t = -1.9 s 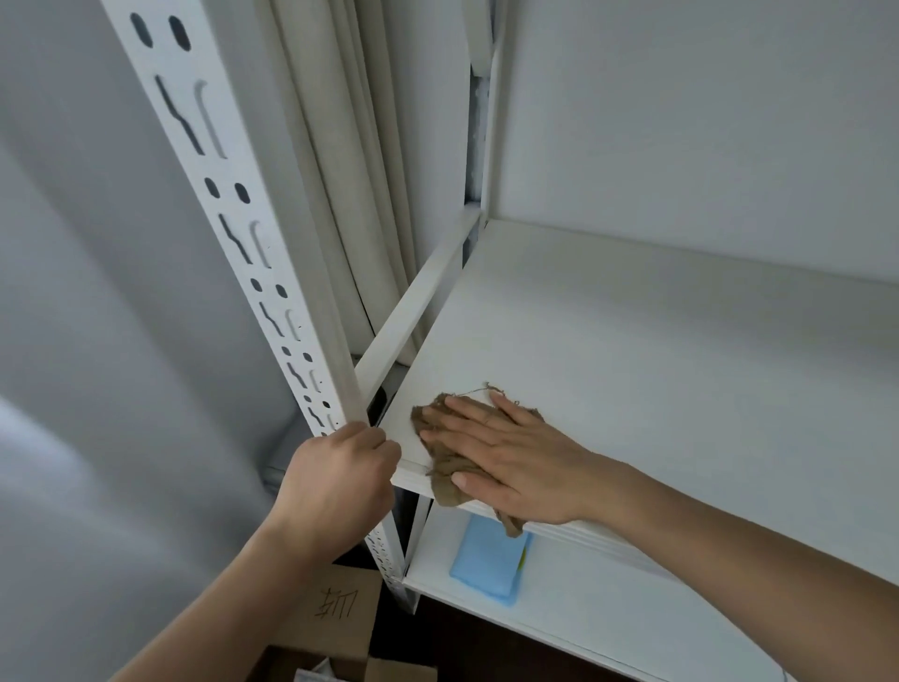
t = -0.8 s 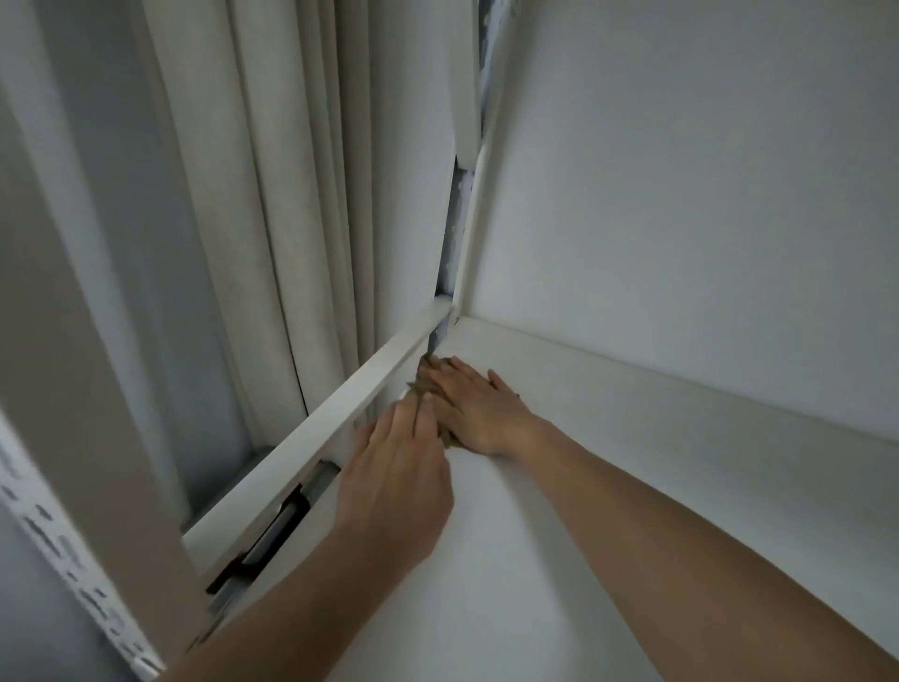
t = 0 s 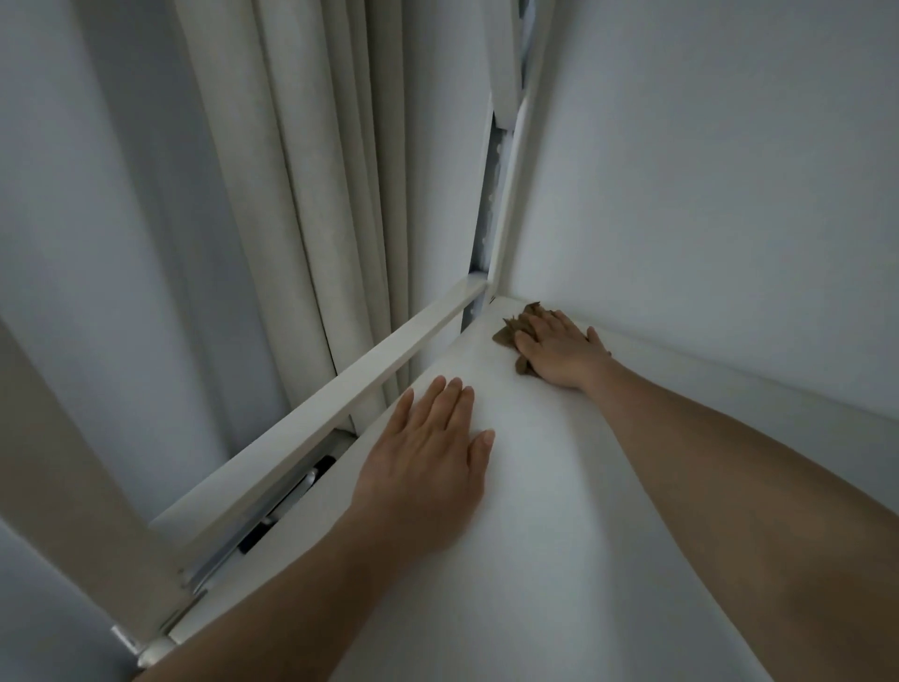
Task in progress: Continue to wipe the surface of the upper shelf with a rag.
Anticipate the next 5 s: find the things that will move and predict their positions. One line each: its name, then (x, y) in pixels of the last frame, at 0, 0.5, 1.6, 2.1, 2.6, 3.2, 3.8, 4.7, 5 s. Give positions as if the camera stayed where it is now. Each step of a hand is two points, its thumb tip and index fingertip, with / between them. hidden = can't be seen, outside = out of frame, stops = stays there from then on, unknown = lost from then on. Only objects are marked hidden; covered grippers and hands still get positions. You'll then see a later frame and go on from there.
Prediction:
brown frayed rag: (531, 335) (642, 369) (475, 516) outside outside outside outside outside outside
left hand: (493, 422)/(473, 365) (489, 427)/(476, 375) (348, 480)/(378, 422) (395, 612)/(440, 530) outside/(602, 647) outside (714, 665)/outside (593, 580)/(610, 570) outside
right hand: (521, 333)/(526, 312) (632, 365)/(640, 341) (437, 510)/(449, 444) outside/(430, 635) outside/(749, 681) outside outside outside outside

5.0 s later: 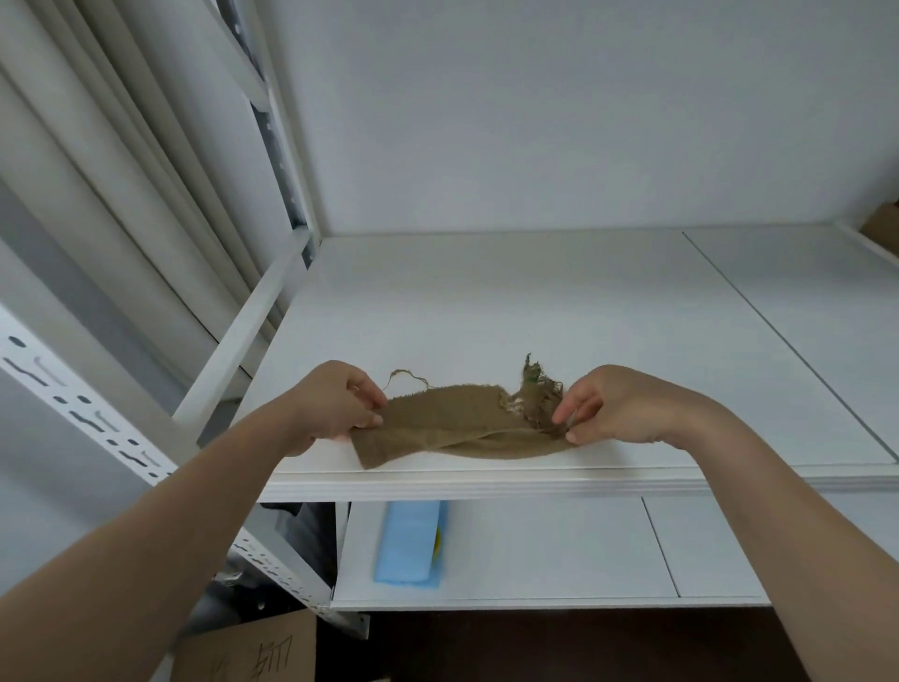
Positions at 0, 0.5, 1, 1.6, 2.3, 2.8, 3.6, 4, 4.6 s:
brown frayed rag: (464, 423) (452, 441) (423, 420) (373, 395) (362, 327) (389, 278) (484, 248) (513, 258) (520, 328)
left hand: (377, 424)/(384, 409) (393, 391)/(406, 397) (403, 408)/(391, 370) (365, 396)/(337, 361) (358, 322)/(340, 296) (386, 278)/(369, 258) (481, 249)/(462, 230) (509, 261)/(491, 242) (518, 332)/(496, 304)
right hand: (568, 437)/(553, 423) (517, 411)/(497, 414) (450, 430)/(425, 397) (387, 410)/(366, 377) (372, 329)/(360, 308) (400, 282)/(390, 266) (497, 252)/(484, 239) (526, 265)/(512, 248) (537, 338)/(521, 313)

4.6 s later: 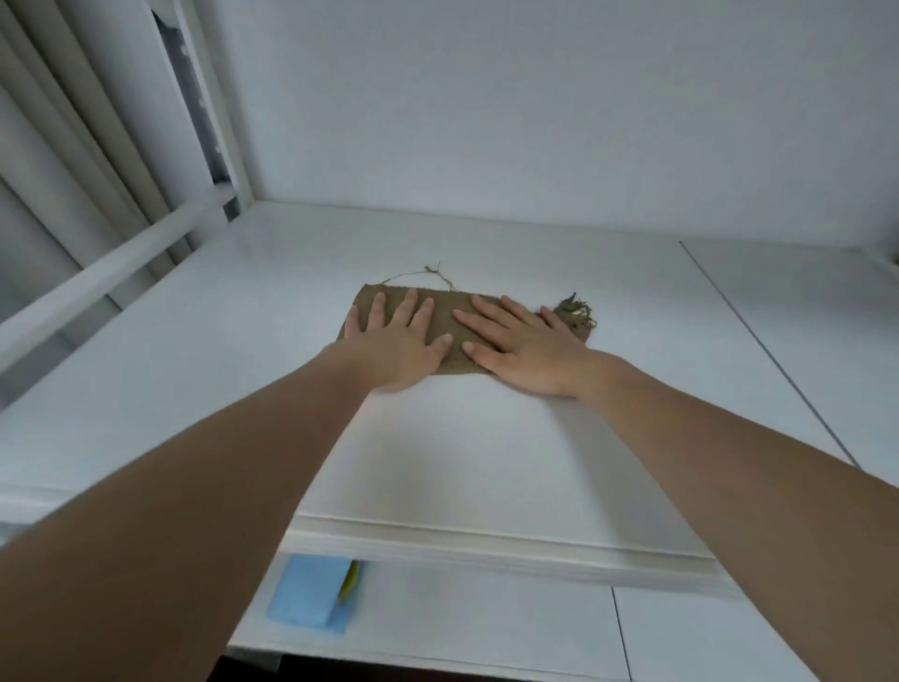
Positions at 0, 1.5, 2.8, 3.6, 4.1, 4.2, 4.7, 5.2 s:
brown frayed rag: (451, 328) (729, 514) (655, 330) (629, 272) (617, 253) (601, 253) (536, 266) (532, 329)
left hand: (446, 332)/(428, 295) (731, 522)/(670, 435) (663, 318)/(629, 284) (629, 262)/(600, 239) (613, 247)/(594, 228) (596, 245)/(578, 227) (527, 263)/(515, 239) (523, 323)/(501, 287)
right hand: (467, 342)/(455, 309) (818, 561)/(728, 475) (674, 322)/(654, 296) (648, 263)/(636, 244) (630, 249)/(630, 230) (615, 250)/(616, 230) (544, 265)/(548, 244) (545, 330)/(544, 296)

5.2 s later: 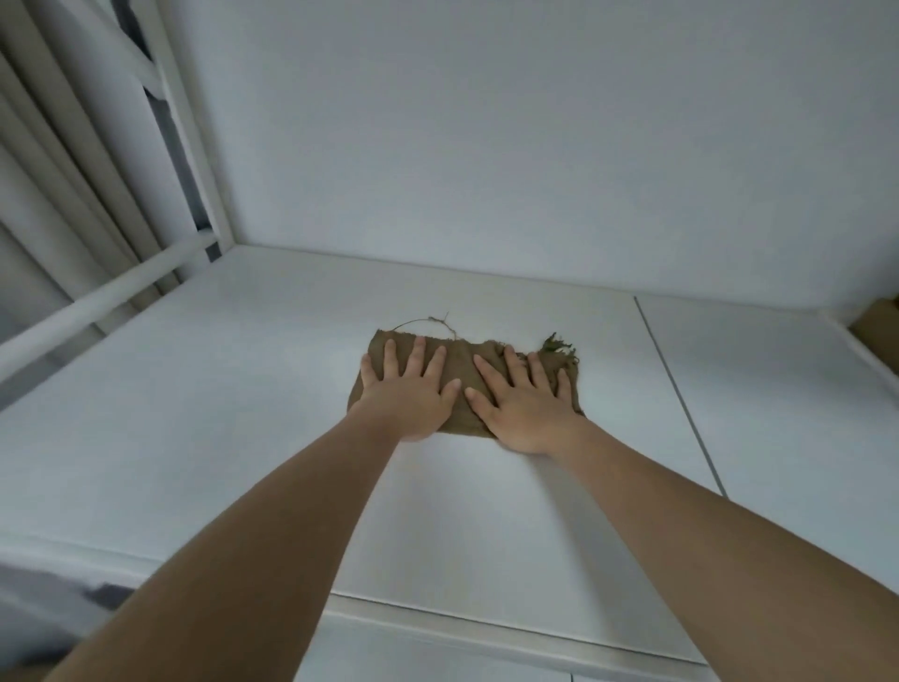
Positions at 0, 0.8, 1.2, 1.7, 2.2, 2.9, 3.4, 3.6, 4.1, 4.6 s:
brown frayed rag: (462, 384) (379, 493) (257, 509) (85, 489) (1, 540) (196, 471) (509, 454) (571, 453) (656, 449) (622, 464)
left hand: (452, 378)/(439, 341) (364, 486)/(368, 425) (235, 501)/(251, 434) (58, 499)/(82, 433) outside (181, 344)/(186, 351) (424, 400)/(422, 513) (493, 389)/(520, 444) (571, 358)/(578, 373) (562, 331)/(516, 315)
right hand: (470, 387)/(478, 351) (377, 503)/(410, 443) (244, 521)/(296, 452) (55, 509)/(125, 440) outside/(21, 503) (203, 412)/(218, 443) (542, 343)/(524, 361) (627, 349)/(591, 334) (771, 377)/(748, 368) (747, 382)/(744, 361)

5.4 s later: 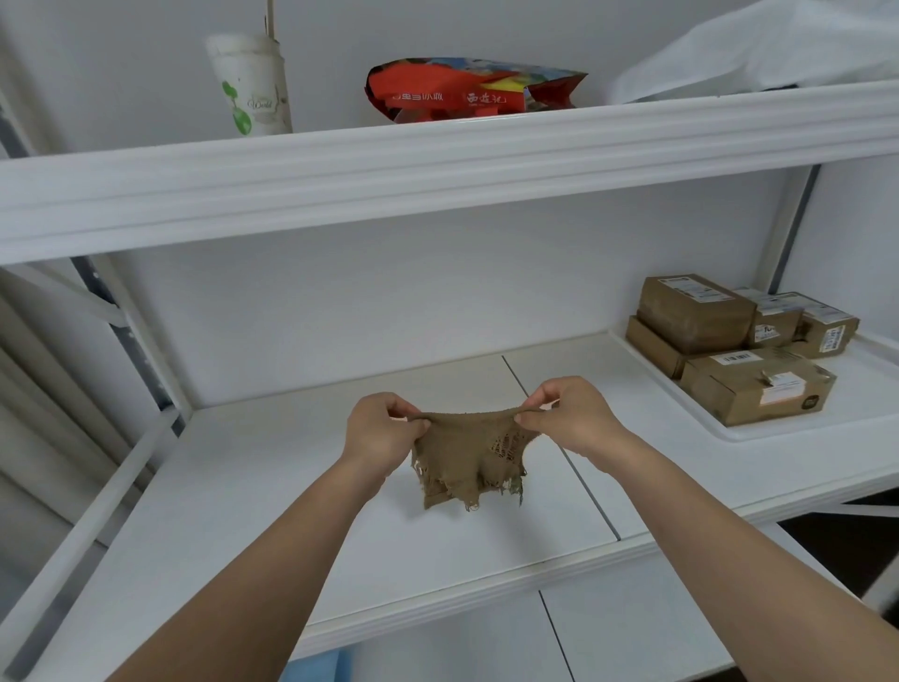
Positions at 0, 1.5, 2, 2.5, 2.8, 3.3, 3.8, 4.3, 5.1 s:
brown frayed rag: (469, 451) (564, 445) (586, 450) (585, 436) (598, 441) (688, 421) (786, 385) (826, 356) (847, 384)
left hand: (421, 423)/(420, 420) (514, 434)/(526, 468) (570, 406)/(599, 428) (571, 416)/(589, 416) (585, 424)/(599, 425) (669, 415)/(672, 413) (768, 382)/(771, 379) (789, 369)/(789, 371) (828, 357)/(828, 358)
right hand: (519, 415)/(523, 416) (566, 403)/(559, 388) (590, 425)/(577, 415) (601, 410)/(585, 428) (614, 419)/(606, 428) (696, 399)/(694, 401) (791, 377)/(780, 367) (849, 352)/(838, 336) (860, 367)/(849, 361)

